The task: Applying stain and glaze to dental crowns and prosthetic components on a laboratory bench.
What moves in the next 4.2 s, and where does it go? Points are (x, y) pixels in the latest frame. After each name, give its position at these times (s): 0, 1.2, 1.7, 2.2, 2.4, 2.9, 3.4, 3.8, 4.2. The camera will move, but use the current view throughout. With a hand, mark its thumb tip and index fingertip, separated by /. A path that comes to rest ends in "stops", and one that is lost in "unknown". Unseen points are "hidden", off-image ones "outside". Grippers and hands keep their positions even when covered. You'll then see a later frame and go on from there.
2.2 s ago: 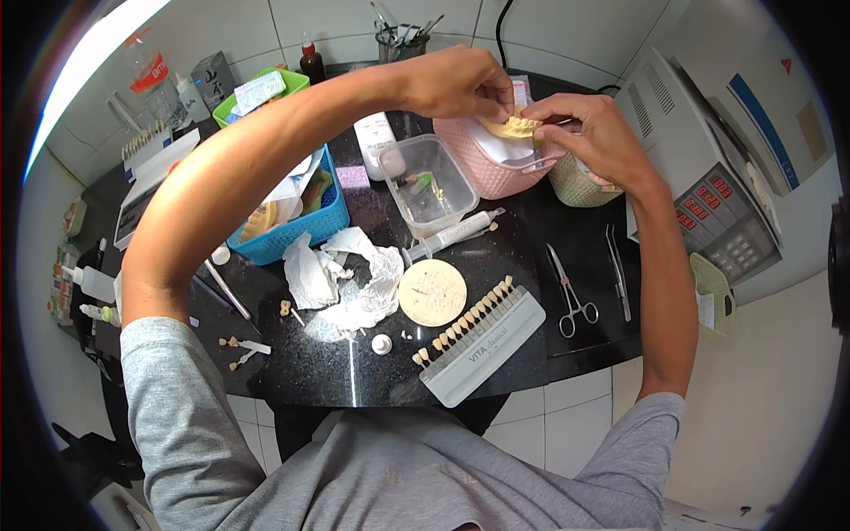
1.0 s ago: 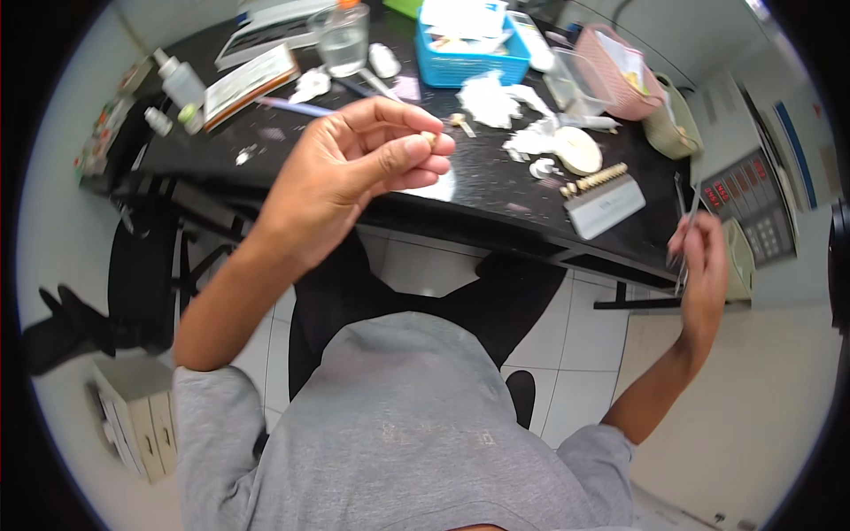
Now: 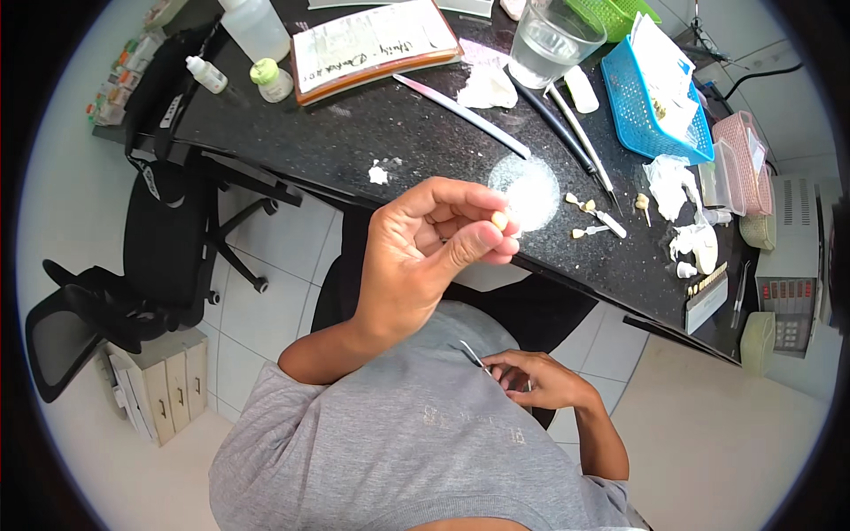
small ivory dental crown: (499, 220) (497, 214) (502, 194) (372, 170) (326, 150) (319, 174) (325, 181) (313, 192) (328, 191)
steel locking forceps: (481, 364) (521, 278) (519, 290) (396, 269) (344, 233) (330, 235) (336, 237) (342, 250) (369, 261)
brown palette lid with handwritten label: (375, 48) (375, 48) (375, 48) (375, 48) (375, 48) (356, 62) outside outside outside
left hand: (494, 228)/(499, 206) (490, 218)/(499, 195) (513, 234)/(521, 194) (381, 208)/(413, 212) (338, 179)/(374, 177) (323, 196)/(362, 189) (333, 203)/(361, 198) (327, 215)/(358, 204) (338, 218)/(375, 205)
right hand: (512, 395)/(484, 359) (496, 323)/(527, 259) (490, 362)/(503, 265) (449, 370)/(445, 273) (472, 192)/(451, 109) (402, 71)/(346, 20) outside outside (604, 134)/(603, 132)

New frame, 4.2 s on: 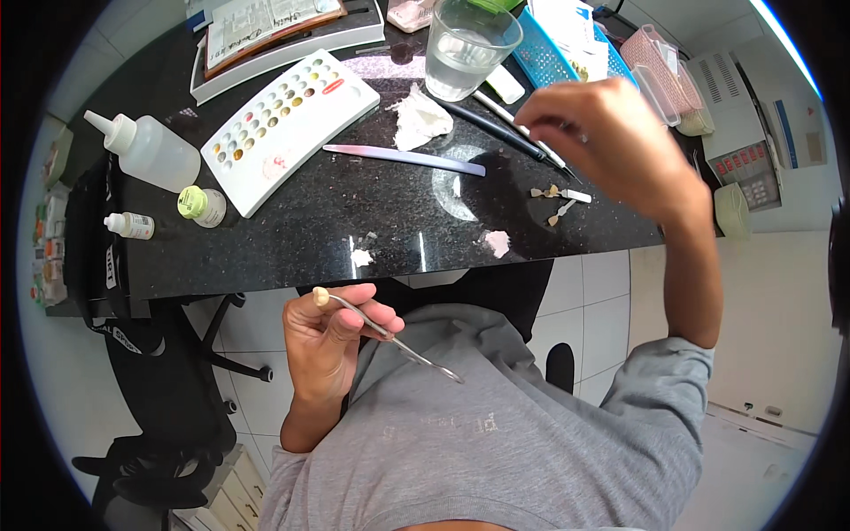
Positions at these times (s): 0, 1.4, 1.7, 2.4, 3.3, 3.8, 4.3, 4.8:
small ivory dental crown: (320, 296) (353, 296) (336, 287) (310, 290) (329, 315) (332, 317) (329, 317) (303, 308)
steel locking forceps: (394, 342) (412, 347) (394, 340) (363, 331) (365, 331) (366, 332) (363, 331) (360, 325)
dark-handled fine brush: (502, 134) hidden hidden (813, 339) (404, 38) (400, 43) (398, 42) (521, 180)
left hand: (345, 317)/(368, 286) (373, 315)/(393, 292) (356, 306)/(377, 285) (330, 307)/(345, 280) (342, 325)/(357, 303) (343, 327)/(358, 304) (342, 327)/(356, 306) (332, 322)/(344, 301)

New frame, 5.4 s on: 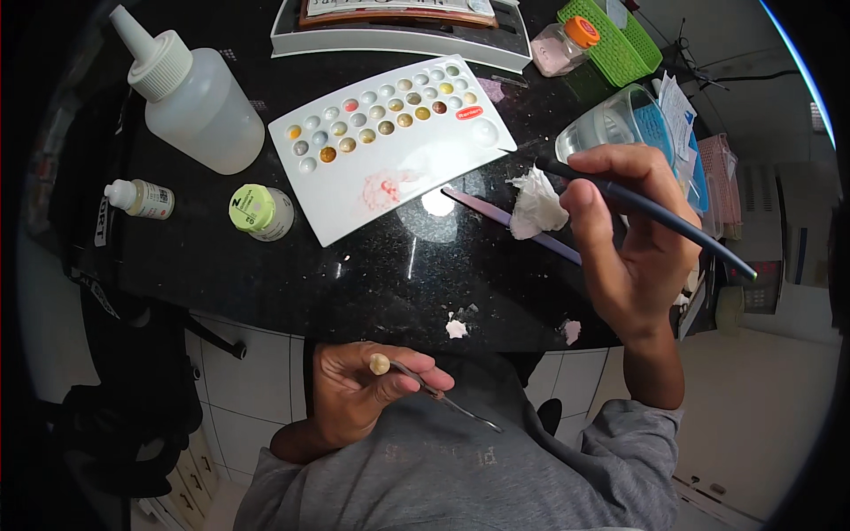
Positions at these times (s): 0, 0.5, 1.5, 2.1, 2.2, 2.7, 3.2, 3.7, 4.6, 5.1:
small ivory dental crown: (380, 364) (386, 370) (411, 320) (408, 322) (407, 322) (408, 323) (406, 324) (408, 320) (404, 347) (404, 342)
dark-handled fine brush: (647, 207) (603, 174) (541, 389) (524, 383) (523, 381) (521, 381) (523, 387) (558, 370) (607, 161) (618, 163)
left hand: (407, 385)/(423, 363) (407, 388)/(424, 370) (425, 352)/(444, 336) (421, 351)/(441, 335) (421, 351)/(441, 335) (420, 353)/(442, 334) (421, 360)/(447, 340) (422, 356)/(443, 337) (419, 370)/(441, 354) (420, 365)/(444, 350)
right hand: (579, 183)/(583, 167) (543, 159)/(549, 142) (517, 393)/(536, 371) (496, 375)/(516, 363) (493, 373)/(513, 360) (490, 375)/(513, 361) (490, 375)/(509, 362) (533, 383)/(556, 354) (551, 150)/(556, 135) (572, 151)/(577, 133)

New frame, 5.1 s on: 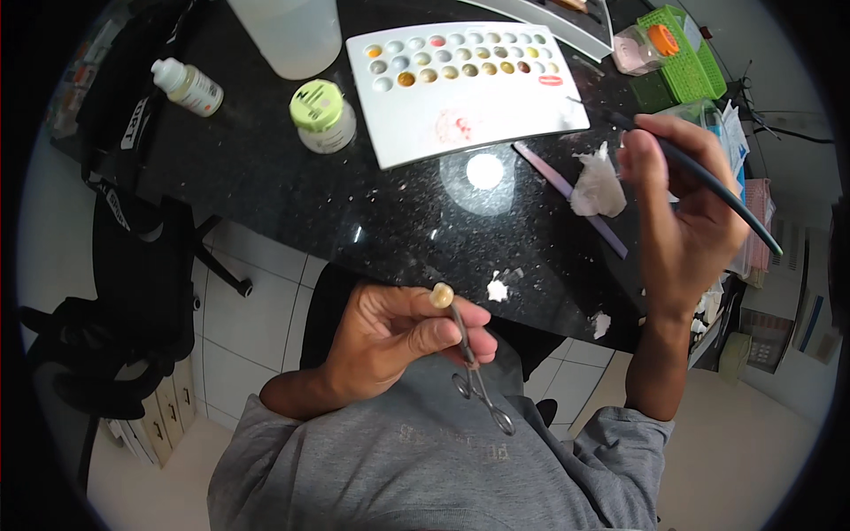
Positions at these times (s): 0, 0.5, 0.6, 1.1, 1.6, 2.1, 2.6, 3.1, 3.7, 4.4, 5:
small ivory dental crown: (441, 295) (450, 264) (449, 263) (448, 264) (449, 264) (450, 263) (442, 262) (437, 264) (431, 268) stops
steel locking forceps: (473, 368) (477, 357) (477, 358) (476, 358) (476, 359) (476, 358) (469, 364) (463, 367) (458, 368) (456, 371) (450, 374)
dark-handled fine brush: (687, 163) (577, 354) (567, 356) (564, 353) (556, 357) (555, 360) (561, 357) (557, 355) stops
left hand: (453, 322)/(481, 313) (457, 303)/(482, 297) (455, 303)/(481, 295) (453, 301)/(481, 291) (453, 303)/(481, 292) (454, 302)/(482, 291) (444, 309)/(479, 298) (435, 311)/(476, 300) (433, 312)/(473, 302) (426, 312)/(469, 300) (416, 305)/(465, 297)
right hand: (647, 140)/(654, 125) (551, 356)/(575, 343) (540, 351)/(562, 341) (536, 344)/(560, 333) (527, 345)/(551, 339) (525, 347)/(549, 342) (526, 344)/(550, 338) (520, 344)/(546, 336) (519, 345)/(546, 335) (520, 344)/(547, 333) (515, 339)/(537, 326)

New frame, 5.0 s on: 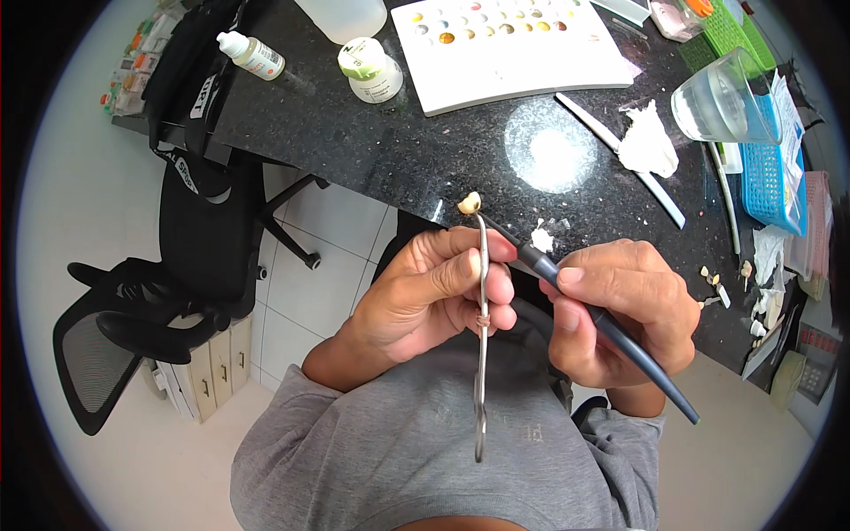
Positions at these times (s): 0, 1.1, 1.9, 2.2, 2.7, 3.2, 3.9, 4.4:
small ivory dental crown: (469, 203) (477, 214) (488, 204) stops
steel locking forceps: (482, 323) (467, 338) (461, 324) (458, 318) (457, 319) (456, 320) (465, 323) (470, 326)
dark-handled fine brush: (591, 307) (719, 112) (762, 159) (611, 308) (598, 299) (592, 302) (604, 297) (600, 299)
left hand: (454, 245)/(504, 241) (459, 251)/(499, 262) (458, 239)/(506, 251) (458, 234)/(505, 245) (459, 235)/(506, 246) (458, 235)/(507, 247) (461, 242)/(511, 249) (464, 245)/(515, 250)
right hand: (552, 288)/(572, 268) (671, 84)/(675, 72) (752, 144)/(740, 106) (590, 309)/(626, 288) (573, 288)/(600, 272) (565, 294)/(591, 278) (580, 292)/(607, 273) (575, 297)/(604, 276)

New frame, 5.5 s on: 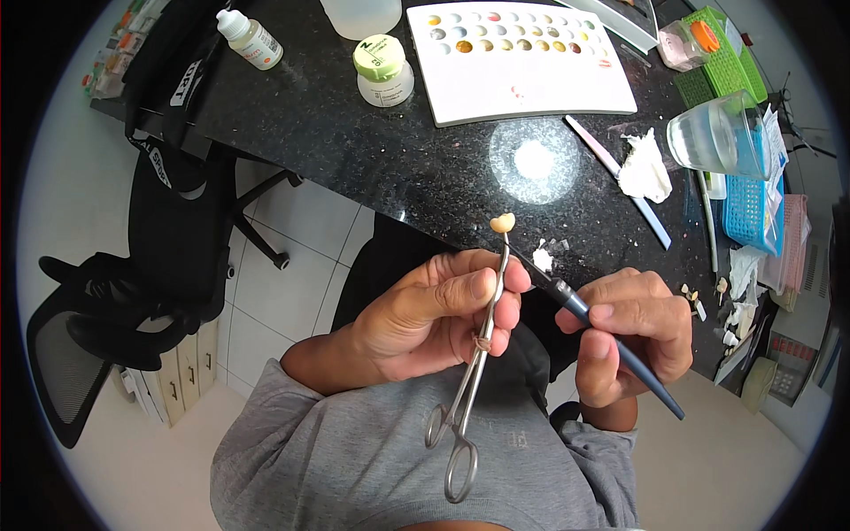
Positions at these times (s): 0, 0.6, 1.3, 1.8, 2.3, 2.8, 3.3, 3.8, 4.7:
small ivory dental crown: (502, 223) (502, 220) (511, 218) (515, 218) (515, 218) (513, 243) (502, 300) (502, 263) (529, 271)
steel locking forceps: (481, 345) (483, 341) (477, 339) (483, 338) (480, 334) (511, 357) (506, 350) (492, 330) (507, 269)
dark-handled fine brush: (600, 325) (597, 322) (661, 332) (612, 329) (622, 331) (681, 295) (748, 223) (705, 161) (621, 334)
left hand: (471, 260)/(520, 270) (469, 254)/(517, 269) (461, 248)/(510, 272) (462, 241)/(515, 267) (460, 243)/(510, 267) (481, 293)/(517, 299) (500, 332)/(504, 305) (492, 298)/(490, 279) (472, 278)/(489, 254)
right hand: (577, 321)/(609, 305) (576, 322)/(608, 304) (645, 322)/(662, 297) (581, 315)/(609, 301) (603, 321)/(628, 304) (664, 266)/(674, 257) (717, 181)/(721, 163) (667, 128)/(670, 122) (598, 330)/(623, 312)

